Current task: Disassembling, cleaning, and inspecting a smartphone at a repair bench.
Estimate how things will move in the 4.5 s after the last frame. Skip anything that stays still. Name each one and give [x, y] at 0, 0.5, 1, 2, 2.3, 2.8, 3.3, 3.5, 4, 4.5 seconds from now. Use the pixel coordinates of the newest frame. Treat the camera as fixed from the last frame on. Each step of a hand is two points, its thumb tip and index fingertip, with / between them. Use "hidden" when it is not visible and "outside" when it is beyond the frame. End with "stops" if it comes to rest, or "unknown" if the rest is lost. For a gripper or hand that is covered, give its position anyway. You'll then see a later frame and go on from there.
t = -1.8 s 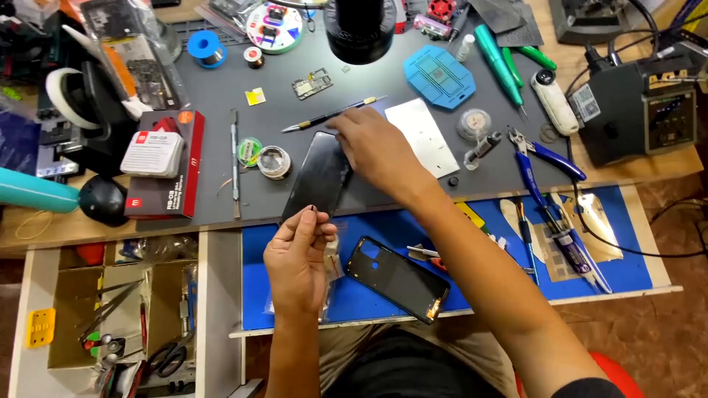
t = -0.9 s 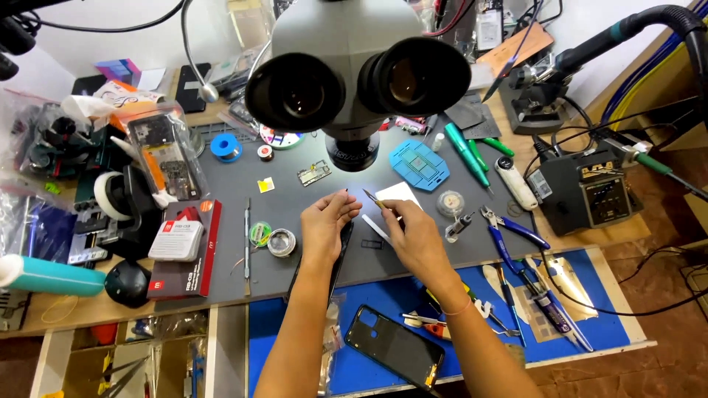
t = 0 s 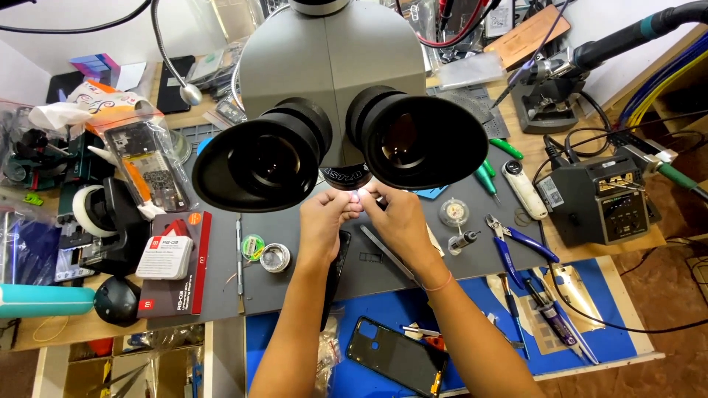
right hand: [361, 193]/[359, 204] [363, 194]/[360, 207] [358, 196]/[358, 209] [360, 201]/[355, 197] [358, 201]/[355, 194] [355, 201]/[353, 193] [353, 201]/[351, 194] stops

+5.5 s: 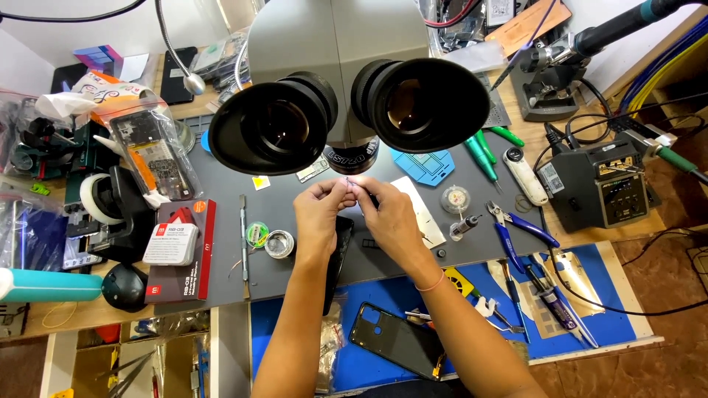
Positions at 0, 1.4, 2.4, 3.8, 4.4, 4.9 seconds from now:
left hand: [346, 182]/[346, 183] [344, 182]/[345, 181] [349, 185]/[354, 185] [349, 184]/[357, 183] [355, 192]/[356, 189] [348, 184]/[349, 187]
right hand: [352, 186]/[345, 179] [357, 186]/[350, 179] [360, 186]/[363, 186] [365, 186]/[364, 196] [362, 191]/[360, 198] [368, 195]/[363, 182]

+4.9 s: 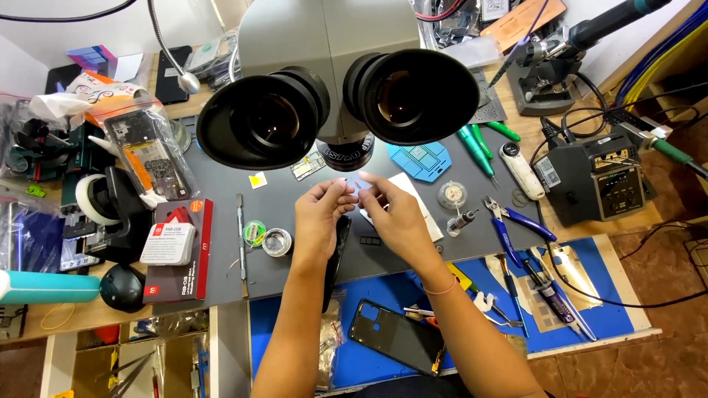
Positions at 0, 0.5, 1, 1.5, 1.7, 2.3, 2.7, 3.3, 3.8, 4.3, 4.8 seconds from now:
right hand: [365, 192]/[359, 179] [358, 190]/[351, 183] [353, 188]/[348, 183] [352, 187]/[346, 186] [351, 188]/[345, 185] [350, 185]/[347, 177] [356, 183]/[347, 175] [355, 186]/[346, 177] [367, 183]/[354, 181] [365, 184]/[361, 189] [357, 188]/[358, 195]

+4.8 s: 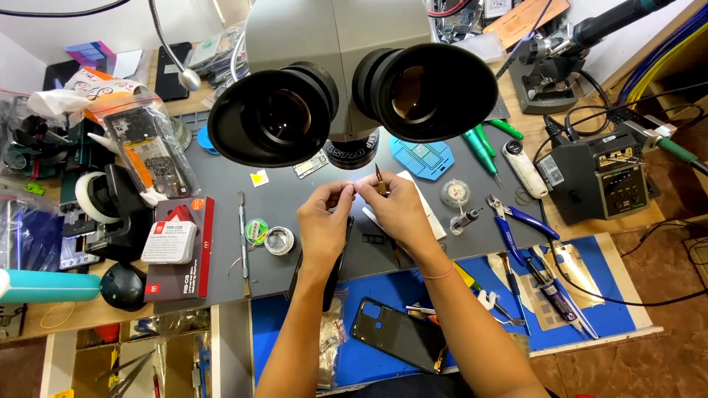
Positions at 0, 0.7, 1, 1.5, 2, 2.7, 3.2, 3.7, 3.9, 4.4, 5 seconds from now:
black and gold double-ended blade tool: [391, 202] [389, 216] [416, 280] [497, 296] stops
tiny teal phone button: [354, 185] [355, 196] [335, 207] [363, 246] [371, 274] [371, 278] [370, 273] hidden hidden hidden hidden
left hand: [351, 188]/[353, 185] [348, 195]/[351, 192] [330, 209]/[331, 206] [361, 249]/[365, 246] [365, 277]/[373, 274] [363, 280]/[370, 275] [365, 280]/[370, 275] [371, 329]/[375, 298] [379, 344]/[387, 300] [390, 313]/[384, 312] [390, 311]/[382, 313]
right hand: [361, 186]/[362, 193] [364, 196]/[361, 207] [399, 279]/[387, 275] [468, 287]/[464, 277] [391, 285]/[387, 285] [382, 283]/[391, 292] [373, 279]/[370, 277] [427, 324]/[425, 318] [423, 325]/[420, 323] [409, 312]/[409, 311] [408, 314]/[408, 313]

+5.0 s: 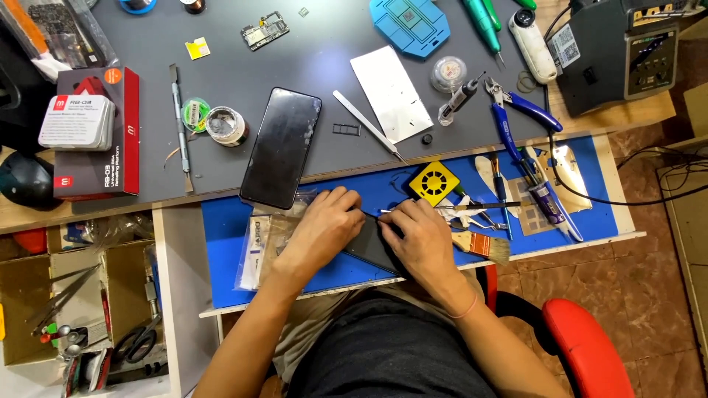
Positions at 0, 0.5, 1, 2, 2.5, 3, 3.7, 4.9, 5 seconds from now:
black phone back cover: [372, 243] [373, 245] [381, 247] [369, 239] [381, 223] [330, 209] [340, 228] [348, 226] [349, 227]
red-tipped paintbrush: [460, 242] [460, 242] [460, 242] [460, 242] [460, 242] [466, 234] [474, 230] [392, 196] [385, 197]
thin dark phone button strip: hidden hidden [381, 182] [342, 147] stops
left hand: [364, 220]/[354, 222] [360, 216]/[354, 216] [363, 217]/[360, 218] [338, 162]/[342, 143] [340, 200]/[320, 147] [317, 187]/[305, 135] [319, 189]/[325, 150] [345, 218]/[335, 157] [348, 224]/[339, 160]
right hand: [383, 222]/[383, 221] [382, 223]/[383, 217] [384, 186]/[384, 184] [385, 276]/[392, 270] [408, 266]/[411, 269] [448, 230]/[449, 226] [468, 244]/[457, 233] [363, 200]/[358, 187] [357, 204]/[359, 197]

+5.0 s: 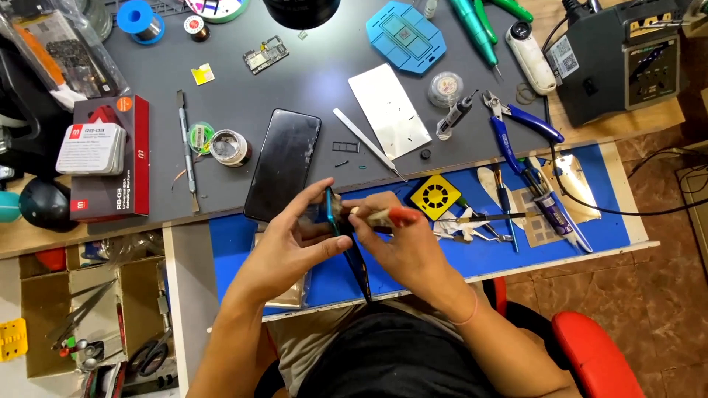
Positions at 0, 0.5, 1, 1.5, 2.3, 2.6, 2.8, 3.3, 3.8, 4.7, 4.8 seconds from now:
black phone back cover: [348, 244] [345, 244] [344, 244] [345, 245] [318, 244] [318, 243] [323, 244] [328, 245] [322, 242] [325, 232] [327, 232]
black and gold double-ended blade tool: [486, 218] [486, 218] [486, 218] [486, 218] [486, 218] [486, 218] [486, 218] [484, 214] [493, 235] [476, 255] [476, 255]
red-tipped paintbrush: [379, 217] [388, 213] [373, 223] [376, 224] [398, 251] [379, 273] stops
tiny teal phone button: [362, 167] [362, 167] [362, 167] [362, 167] [362, 167] [362, 167] [362, 167] [362, 167] [362, 167] [349, 190] [343, 210]
left hand: [345, 243]/[337, 180] [344, 246]/[329, 179] [339, 242]/[323, 179] [340, 247]/[323, 182] [298, 220]/[292, 167] [289, 219]/[290, 166] [293, 220]/[295, 167] [294, 217]/[299, 170] [296, 227]/[292, 168] [299, 219]/[290, 162] [301, 222]/[292, 163]
right hand: [354, 223]/[357, 215] [361, 213]/[365, 209] [360, 234]/[362, 227] [357, 232]/[361, 228] [392, 260]/[389, 244] [413, 240]/[410, 232] [451, 229]/[448, 219] [490, 220]/[478, 209] [446, 235]/[442, 229] [351, 193]/[353, 194] [345, 211]/[347, 213]

